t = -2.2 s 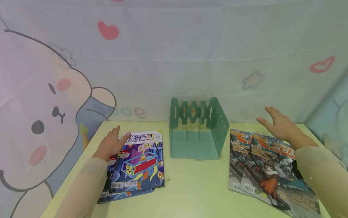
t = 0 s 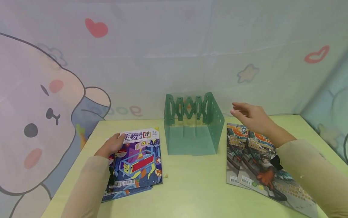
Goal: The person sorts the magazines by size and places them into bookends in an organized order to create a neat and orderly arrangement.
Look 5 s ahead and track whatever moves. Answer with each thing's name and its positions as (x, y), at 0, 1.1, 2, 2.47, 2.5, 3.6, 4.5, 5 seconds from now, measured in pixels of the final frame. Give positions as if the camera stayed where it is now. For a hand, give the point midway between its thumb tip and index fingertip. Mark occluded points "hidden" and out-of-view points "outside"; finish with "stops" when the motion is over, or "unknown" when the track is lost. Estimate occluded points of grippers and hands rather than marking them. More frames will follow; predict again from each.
left hand: (124, 133) (126, 132) (119, 125) (120, 126) (121, 125) (125, 123) stops
right hand: (227, 108) (216, 112) (215, 113) (215, 113) (215, 113) (215, 114) stops

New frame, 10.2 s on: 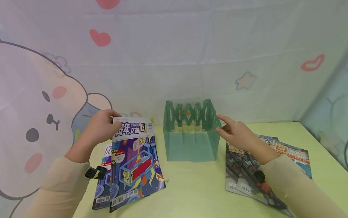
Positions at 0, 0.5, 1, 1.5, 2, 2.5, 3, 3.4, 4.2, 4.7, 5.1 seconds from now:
purple illustrated magazine: (135, 159) (135, 159) (135, 158) (136, 156) (138, 156) (139, 155) (141, 153) (141, 152) (140, 154) (145, 158) (153, 157)
left hand: (124, 120) (124, 118) (125, 117) (126, 117) (127, 116) (127, 115) (127, 113) (127, 113) (125, 112) (129, 115) (139, 117)

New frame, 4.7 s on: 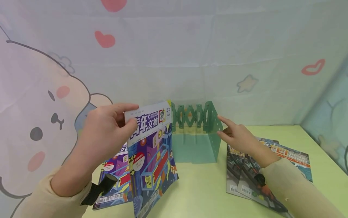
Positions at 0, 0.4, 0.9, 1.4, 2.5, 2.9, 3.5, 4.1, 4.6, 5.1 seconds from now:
purple illustrated magazine: (152, 155) (159, 155) (161, 152) (162, 149) (165, 141) (166, 140) (168, 136) (170, 133) (171, 130) (170, 127)
left hand: (137, 113) (146, 115) (150, 114) (151, 114) (154, 110) (155, 110) (156, 109) stops

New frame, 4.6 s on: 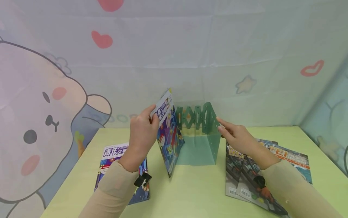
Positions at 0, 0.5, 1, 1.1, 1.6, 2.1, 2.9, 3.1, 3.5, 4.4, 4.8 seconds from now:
purple illustrated magazine: (170, 132) (169, 128) (169, 125) (169, 125) (170, 127) stops
left hand: (156, 110) (156, 109) (157, 108) (157, 108) (159, 111) (158, 114) (158, 115) (158, 116) (158, 116) (158, 119) (158, 120)

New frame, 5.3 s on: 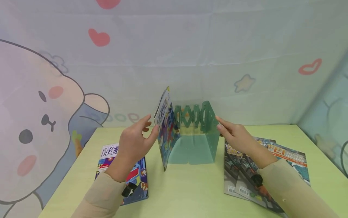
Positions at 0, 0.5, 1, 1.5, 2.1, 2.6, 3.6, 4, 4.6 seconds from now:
left hand: (155, 121) (151, 123) (149, 126) (147, 129) (143, 131) (140, 133) (132, 135) (129, 136) (126, 137)

